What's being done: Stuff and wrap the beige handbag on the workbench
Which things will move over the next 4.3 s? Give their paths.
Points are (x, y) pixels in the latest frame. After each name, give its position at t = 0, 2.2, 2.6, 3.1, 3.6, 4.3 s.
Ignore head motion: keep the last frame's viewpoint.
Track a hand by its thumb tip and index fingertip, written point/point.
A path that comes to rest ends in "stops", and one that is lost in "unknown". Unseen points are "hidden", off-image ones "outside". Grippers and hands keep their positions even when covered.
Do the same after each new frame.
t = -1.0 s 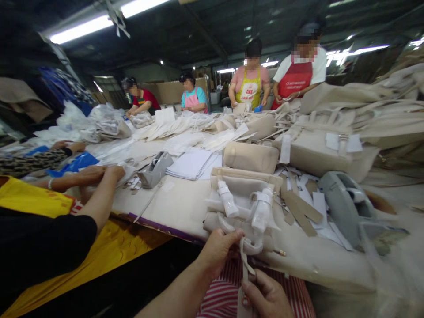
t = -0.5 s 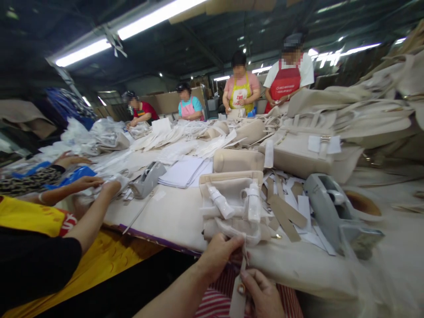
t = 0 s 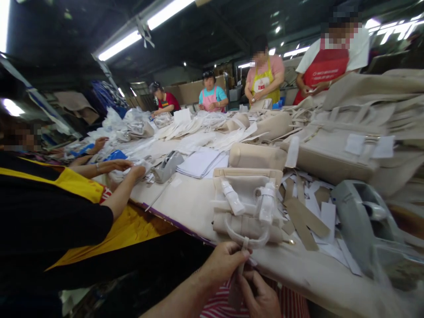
beige leather hang tag: (237, 284) (226, 240) (223, 235) (216, 223) (215, 225) (212, 226)
thin stack of white tissue sheets: hidden (303, 232) (307, 226) (308, 226) (296, 223) (303, 224)
left hand: (250, 255)/(252, 259) (227, 236)/(229, 248) (226, 232)/(229, 242) (218, 220)/(223, 228) (217, 225)/(220, 230) (214, 225)/(218, 231)
right hand: (237, 277)/(237, 288) (301, 258)/(315, 263) (308, 256)/(303, 256) (306, 241)/(315, 254) (317, 217)/(323, 222) (298, 261)/(299, 261)

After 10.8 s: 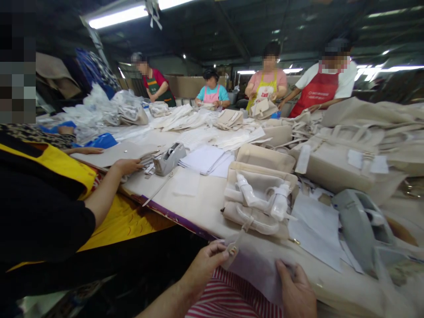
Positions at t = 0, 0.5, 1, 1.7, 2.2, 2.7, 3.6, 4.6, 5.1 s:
beige leather hang tag: (231, 253) (241, 250) (241, 250) (248, 255) (253, 256) (256, 261) (250, 275) (244, 266) (248, 264)
white tissue wrapping sheet: (255, 263) (257, 259) (258, 258) (265, 269) (262, 276) (262, 284) (272, 295) (241, 273) (244, 276)
left hand: (229, 252)/(230, 255) (218, 241)/(222, 250) (230, 240)/(230, 244) (248, 242)/(243, 237) (254, 247)/(254, 246) (258, 253)/(255, 258) (257, 259)/(256, 266) (252, 253)/(250, 260) (254, 254)/(252, 261)
right hand: (278, 261)/(278, 265) (273, 258)/(273, 263) (273, 256)/(272, 257) (274, 260)/(270, 254) (269, 259)/(267, 252) (268, 264)/(264, 259) (284, 280)/(280, 274) (285, 296)/(280, 249) (251, 255)/(244, 256)

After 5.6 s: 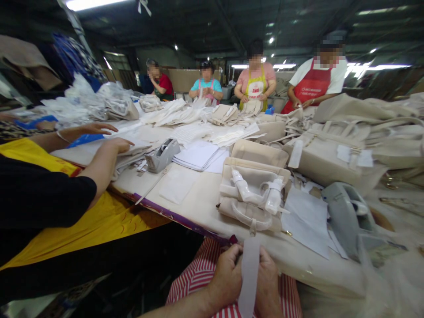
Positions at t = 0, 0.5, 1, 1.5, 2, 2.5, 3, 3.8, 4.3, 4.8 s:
beige leather hang tag: (251, 261) (257, 251) (257, 254) (263, 254) (256, 264) (263, 263) (260, 257) (260, 254) (258, 254) (253, 253)
white tissue wrapping sheet: (250, 274) (239, 257) (237, 267) (246, 260) (255, 268) (262, 266) (259, 260) (255, 258) (253, 258) (251, 255)
left hand: (253, 258)/(255, 258) (234, 311)/(243, 299) (233, 245)/(232, 243) (240, 231)/(235, 240) (266, 246)/(261, 249) unknown
right hand: (249, 243)/(246, 249) (254, 242)/(250, 246) (255, 245)/(252, 249) (263, 245)/(260, 245) (266, 250)/(261, 245) (268, 246)/(261, 240) (266, 243)/(261, 239) (267, 241)/(263, 237) stops

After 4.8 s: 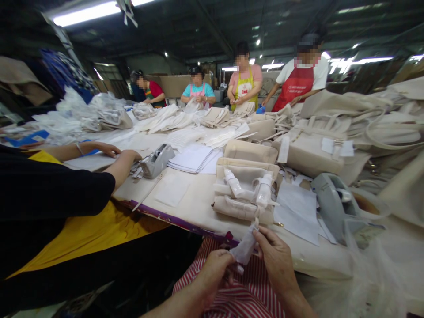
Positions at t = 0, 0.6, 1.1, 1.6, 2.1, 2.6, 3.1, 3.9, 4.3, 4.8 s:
beige leather hang tag: (246, 246) (251, 248) (259, 251) (259, 251) (252, 250) (254, 248) (254, 244) (259, 251) (260, 249) (255, 243)
white tissue wrapping sheet: (244, 248) (253, 259) (267, 255) (266, 257) (261, 262) (264, 252) (264, 250) (267, 251) (264, 253) (255, 242)
left hand: (235, 259)/(238, 264) (258, 246)/(255, 247) (264, 242)/(259, 243) (263, 245)/(259, 245) (261, 250)/(254, 240) (257, 248)/(254, 234) (256, 237)/(254, 231) (261, 236)/(262, 236) (260, 237)/(259, 243) (254, 226)/(258, 241)
right hand: (255, 231)/(253, 229) (255, 229)/(253, 227) (270, 283)/(270, 298) (275, 283)/(269, 282) (265, 253)/(262, 257) (270, 245)/(272, 255) (267, 240)/(266, 245) (271, 237)/(270, 242) (266, 242)/(264, 243) (252, 258)/(249, 243)

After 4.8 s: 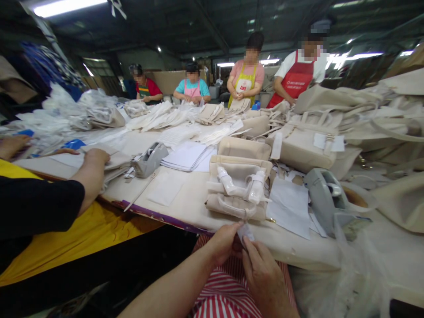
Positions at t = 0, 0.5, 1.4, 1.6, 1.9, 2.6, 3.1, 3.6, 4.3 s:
beige leather hang tag: (246, 240) (247, 246) (242, 254) (239, 256) (238, 254) (239, 252) (238, 250) (241, 243) (236, 249)
white tissue wrapping sheet: (246, 238) (248, 249) (242, 257) (239, 258) (238, 256) (239, 255) (238, 253) (241, 246) (236, 252)
left hand: (245, 223)/(250, 237) (247, 235)/(250, 237) (240, 240)/(241, 240) (240, 240)/(240, 241) (236, 239)/(237, 242) (238, 233)/(237, 241) (238, 232)/(238, 236) (245, 226)/(244, 232) (241, 232)/(240, 237)
right hand: (244, 255)/(241, 240) (261, 240)/(261, 237) (245, 250)/(243, 243) (244, 251)/(241, 244) (242, 251)/(241, 241) (243, 252)/(240, 239) (241, 246)/(240, 231) (239, 248)/(241, 235) (257, 244)/(254, 240)

